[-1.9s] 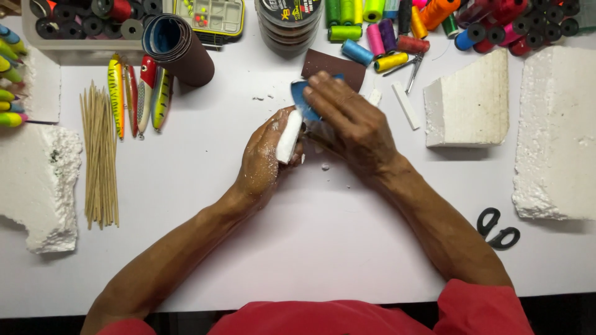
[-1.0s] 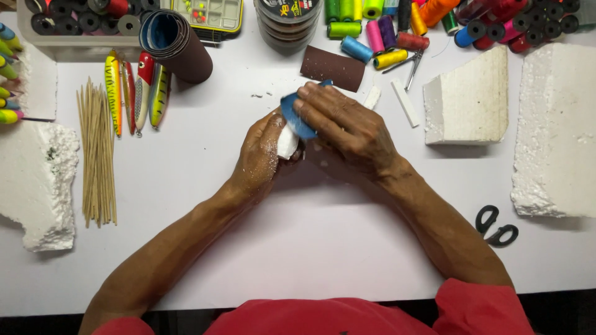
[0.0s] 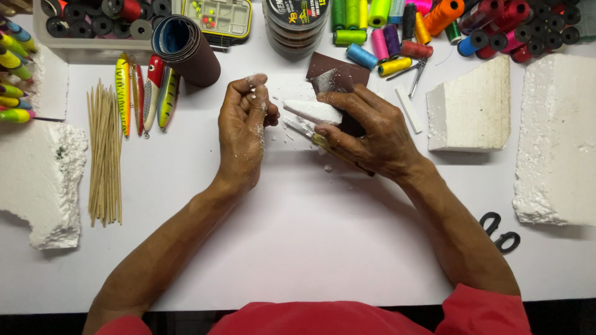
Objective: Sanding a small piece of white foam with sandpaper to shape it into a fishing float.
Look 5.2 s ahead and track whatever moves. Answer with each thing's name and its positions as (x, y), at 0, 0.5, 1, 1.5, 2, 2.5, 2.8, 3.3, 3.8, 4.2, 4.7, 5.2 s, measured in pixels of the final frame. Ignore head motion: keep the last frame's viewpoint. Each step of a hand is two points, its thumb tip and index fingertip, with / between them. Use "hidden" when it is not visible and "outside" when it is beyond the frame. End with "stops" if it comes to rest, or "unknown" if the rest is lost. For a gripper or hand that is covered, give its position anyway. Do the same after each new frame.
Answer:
small tapered white foam piece: (313, 112) (312, 115) (291, 106) (290, 142) (296, 127) (296, 104) (289, 131) (292, 134) (290, 134) (290, 108) (314, 130) (296, 109)
blue-backed sandpaper piece: (336, 93) (337, 92) (337, 91) (302, 123) (314, 104) (297, 134) (308, 126) (305, 112) (310, 117) (347, 82) (317, 95) (307, 98)
left hand: (260, 89)/(265, 82) (272, 96)/(290, 92) (276, 98)/(296, 81) (280, 113)/(309, 109) (288, 113)/(311, 115) (281, 112)/(308, 110) (281, 114)/(308, 101) (285, 113)/(311, 123) (285, 112)/(311, 117) (270, 98)/(285, 75) (315, 130)/(308, 118) (298, 111)/(298, 96)
right hand: (319, 126)/(321, 96) (324, 125)/(323, 100) (344, 102)/(348, 61) (310, 138)/(292, 124) (309, 130)/(307, 99) (309, 152)/(288, 131) (316, 151)/(297, 121) (307, 139)/(297, 108) (315, 143)/(299, 115) (353, 92)/(372, 53) (328, 116)/(320, 95) (321, 122)/(308, 97)

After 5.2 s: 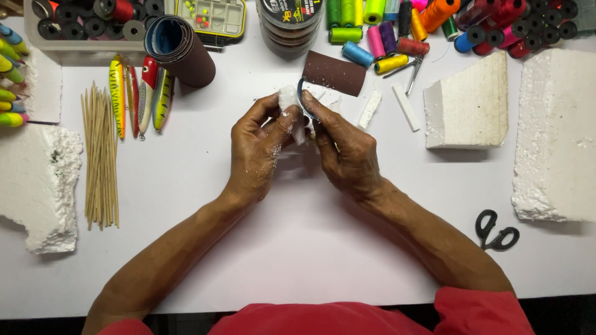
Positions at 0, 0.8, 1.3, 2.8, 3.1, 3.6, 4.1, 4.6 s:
small tapered white foam piece: (292, 110) (300, 120) (305, 124) (296, 114) (294, 115) (299, 126) (298, 116) (306, 126)
blue-backed sandpaper piece: (303, 98) (305, 87) (305, 84) (308, 97) (305, 98) (306, 95) (309, 95) (312, 90)
left hand: (293, 111)/(294, 96) (301, 114)/(300, 103) (309, 118)/(307, 108) (290, 104)/(285, 86) (287, 107)/(282, 89) (296, 115)/(293, 97) (290, 109)/(291, 88) (297, 121)/(298, 102)
right hand: (318, 122)/(304, 98) (322, 118)/(307, 90) (323, 115)/(309, 85) (315, 131)/(305, 98) (312, 131)/(302, 98) (314, 128)/(304, 95) (322, 126)/(312, 93) (321, 124)/(311, 91)

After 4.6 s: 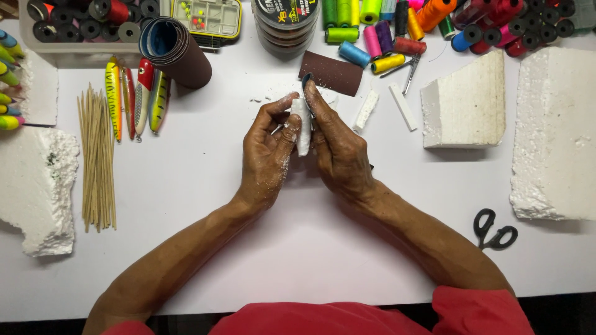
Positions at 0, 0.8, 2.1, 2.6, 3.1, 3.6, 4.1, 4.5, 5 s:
small tapered white foam piece: (302, 126) (299, 109) (289, 110) (295, 115) (296, 115) (297, 118) (302, 127) (300, 131) (293, 132)
blue-backed sandpaper piece: (306, 89) (313, 82) (306, 95) (304, 90) (303, 89) (317, 80) (308, 98) (312, 90) (307, 103)
left hand: (292, 121)/(293, 102) (294, 119)/(302, 92) (287, 105)/(289, 93) (294, 111)/(293, 99) (294, 112)/(295, 99) (300, 119)/(296, 101) (298, 116)/(308, 102) (291, 117)/(310, 114) (288, 113)/(308, 116)
right hand: (316, 123)/(306, 90) (324, 116)/(313, 84) (322, 121)/(308, 91) (319, 121)/(306, 88) (315, 120)/(305, 87) (328, 111)/(320, 76) (320, 123)/(308, 94) (328, 113)/(310, 87) (318, 128)/(300, 99)

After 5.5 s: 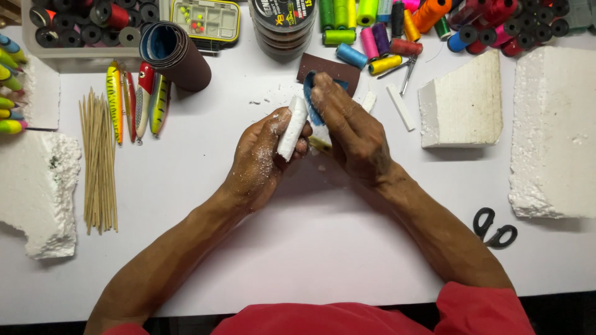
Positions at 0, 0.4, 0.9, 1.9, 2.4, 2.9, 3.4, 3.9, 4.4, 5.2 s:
small tapered white foam piece: (292, 128) (290, 132) (292, 141) (297, 128) (298, 126) (277, 130) (282, 125) (277, 124) (279, 128) (287, 128)
blue-backed sandpaper piece: (314, 96) (305, 105) (302, 105) (322, 86) (324, 75) (297, 104) (311, 94) (302, 104) (300, 107) (312, 92)
left hand: (286, 114)/(304, 121) (284, 115)/(304, 121) (292, 120)/(303, 118) (286, 119)/(305, 109) (294, 120)/(296, 105) (299, 126)/(287, 115) (298, 125)/(282, 115) (295, 122)/(279, 114) (301, 125)/(283, 114) (300, 130)/(287, 118)
right hand: (319, 122)/(303, 92) (314, 128)/(296, 100) (302, 140)/(291, 104) (333, 107)/(320, 78) (341, 99)/(330, 72) (299, 126)/(297, 101) (308, 124)/(300, 91) (299, 134)/(294, 99) (298, 140)/(292, 103) (298, 131)/(304, 87)

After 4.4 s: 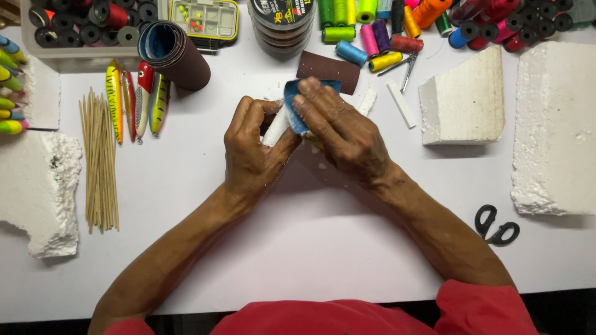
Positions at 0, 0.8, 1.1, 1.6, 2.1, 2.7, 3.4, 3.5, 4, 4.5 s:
small tapered white foam piece: (277, 126) (286, 126) (287, 127) (280, 122) (278, 119) (293, 114) (288, 114) (291, 114) (293, 112) (287, 119)
blue-backed sandpaper piece: (298, 104) (310, 89) (310, 88) (304, 91) (300, 99) (314, 77) (302, 100) (309, 84) (311, 97) (315, 82)
left hand: (300, 122)/(282, 112) (298, 127)/(285, 115) (300, 129)/(287, 115) (298, 122)/(286, 113) (295, 116)/(295, 108) (295, 118)/(304, 102) (292, 114)/(304, 99) (291, 117)/(303, 104) (291, 117)/(306, 95) (279, 113)/(309, 101)
right hand: (297, 137)/(291, 100) (296, 128)/(303, 84) (295, 130)/(303, 84) (305, 111)/(295, 85) (301, 125)/(292, 93) (331, 97)/(318, 78) (309, 123)/(295, 94) (307, 113)/(305, 78) (321, 116)/(306, 86) (331, 103)/(316, 77)

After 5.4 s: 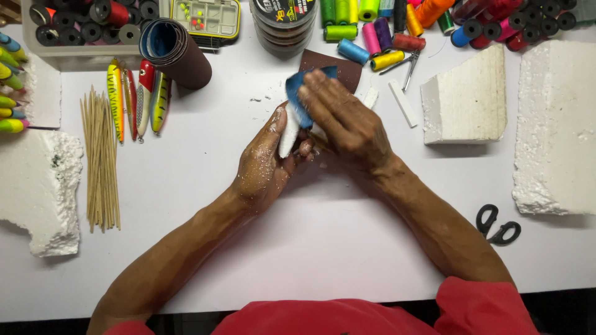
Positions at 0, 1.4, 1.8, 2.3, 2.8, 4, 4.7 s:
small tapered white foam piece: (290, 129) (299, 125) (300, 126) (292, 137) (295, 124) (289, 130) (290, 113)
blue-backed sandpaper piece: (301, 95) (311, 83) (313, 86) (297, 112) (315, 93) (305, 104) (338, 72)
left hand: (282, 113)/(308, 99) (284, 116)/(305, 100) (288, 116)/(306, 102) (283, 110)/(307, 97) (285, 113)/(307, 100) (283, 118)/(303, 102) (279, 105)/(294, 80)
right hand: (303, 121)/(293, 91) (315, 104)/(301, 76) (319, 109)/(304, 79) (306, 144)/(291, 112) (310, 125)/(310, 91) (310, 136)/(298, 102) (351, 87)/(369, 51)

